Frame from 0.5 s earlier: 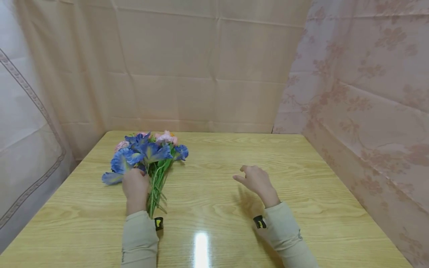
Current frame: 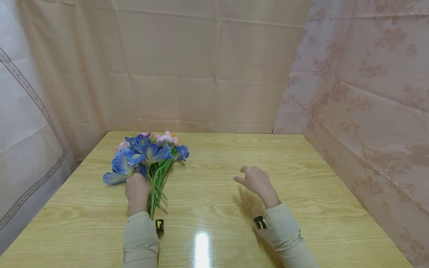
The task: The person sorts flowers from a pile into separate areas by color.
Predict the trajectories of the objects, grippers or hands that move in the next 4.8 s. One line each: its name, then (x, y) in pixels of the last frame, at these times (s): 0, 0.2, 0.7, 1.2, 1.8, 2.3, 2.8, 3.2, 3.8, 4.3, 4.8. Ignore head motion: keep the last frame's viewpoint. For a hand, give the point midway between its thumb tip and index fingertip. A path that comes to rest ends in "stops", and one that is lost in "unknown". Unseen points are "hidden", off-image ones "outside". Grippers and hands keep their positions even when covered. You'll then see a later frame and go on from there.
blue iris flower: (152, 153) (152, 153) (150, 148) (155, 135) (195, 132) (204, 135) (203, 135) (217, 129) (261, 122) (281, 133) (282, 139)
left hand: (145, 185) (145, 185) (143, 180) (157, 165) (195, 163) (206, 167) (208, 168) (208, 167) (203, 169) stops
right hand: (238, 175) (238, 175) (237, 176) (233, 179) (219, 181) (209, 187) (211, 188) (225, 178) (265, 165) (289, 169) (293, 168)

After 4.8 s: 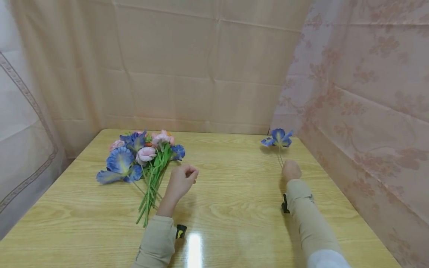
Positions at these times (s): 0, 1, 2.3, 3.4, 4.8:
pink two-bloom peony stem: (147, 153) (147, 153) (147, 153) (147, 153) (161, 128)
left hand: (199, 172) (198, 174) (154, 172) (149, 181) (163, 163)
right hand: (288, 169) (284, 172) (247, 164) (241, 175) (233, 183)

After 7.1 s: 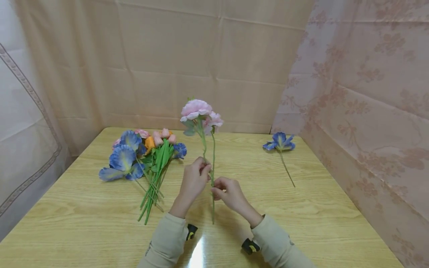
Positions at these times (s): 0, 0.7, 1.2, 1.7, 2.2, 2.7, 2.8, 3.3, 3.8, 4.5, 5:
pink two-bloom peony stem: (208, 137) (217, 139) (236, 141) (244, 148) (247, 152) stops
left hand: (211, 166) (211, 167) (210, 169) (210, 170) (211, 172) (211, 173) (211, 173) (211, 174) (205, 174) (164, 173) (158, 178)
right hand: (212, 189) (224, 185) (240, 180) (249, 179) (254, 179) (256, 180) (256, 180) (255, 179) (250, 177) (246, 179) (244, 180)

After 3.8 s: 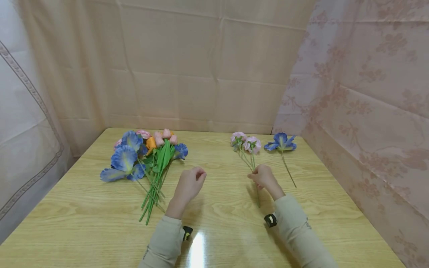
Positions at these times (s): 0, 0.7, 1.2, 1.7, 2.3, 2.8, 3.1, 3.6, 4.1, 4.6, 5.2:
pink tulip with green leaves: (165, 152) (165, 152) (165, 152) (165, 152) (163, 152) (166, 149) (169, 147) (184, 148) (202, 151) (208, 152) (210, 154)
left hand: (206, 174) (165, 174) (160, 178) (156, 179) (159, 179) (163, 170) (168, 163) (185, 165) (202, 170) (209, 173) (212, 173)
right hand: (251, 178) (247, 179) (245, 180) (244, 181) (243, 183) (243, 184) (241, 185) (235, 183) (217, 184) (210, 191) (212, 192)

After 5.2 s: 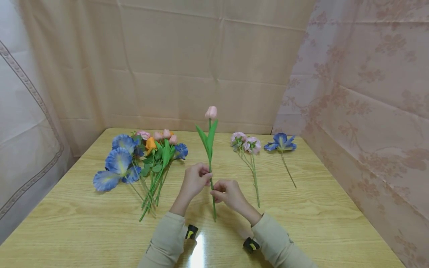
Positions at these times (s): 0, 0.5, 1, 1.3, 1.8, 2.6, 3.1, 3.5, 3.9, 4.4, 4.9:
pink tulip with green leaves: (210, 154) (215, 154) (221, 158) (221, 159) (218, 161) stops
left hand: (212, 173) (209, 170) (208, 171) (208, 172) (208, 173) (208, 174) (209, 175) (208, 174) (200, 171) (170, 167) (142, 178)
right hand: (212, 192) (218, 186) (224, 183) (226, 183) (223, 184) (222, 187) (222, 187) (222, 184) (223, 182) (222, 184) (222, 186)

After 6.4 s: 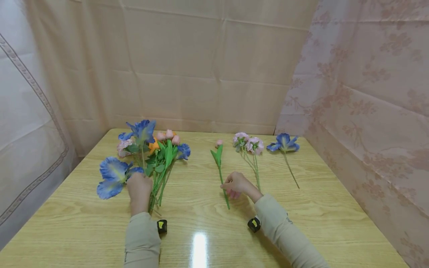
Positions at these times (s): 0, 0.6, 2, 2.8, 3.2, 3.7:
blue iris flower: (141, 134) (147, 122) (202, 124) (207, 125) (209, 123) (232, 117)
left hand: (145, 181) (156, 169) (209, 178) stops
right hand: (224, 188) (224, 188) (209, 188) (211, 186) (217, 182) (236, 175)

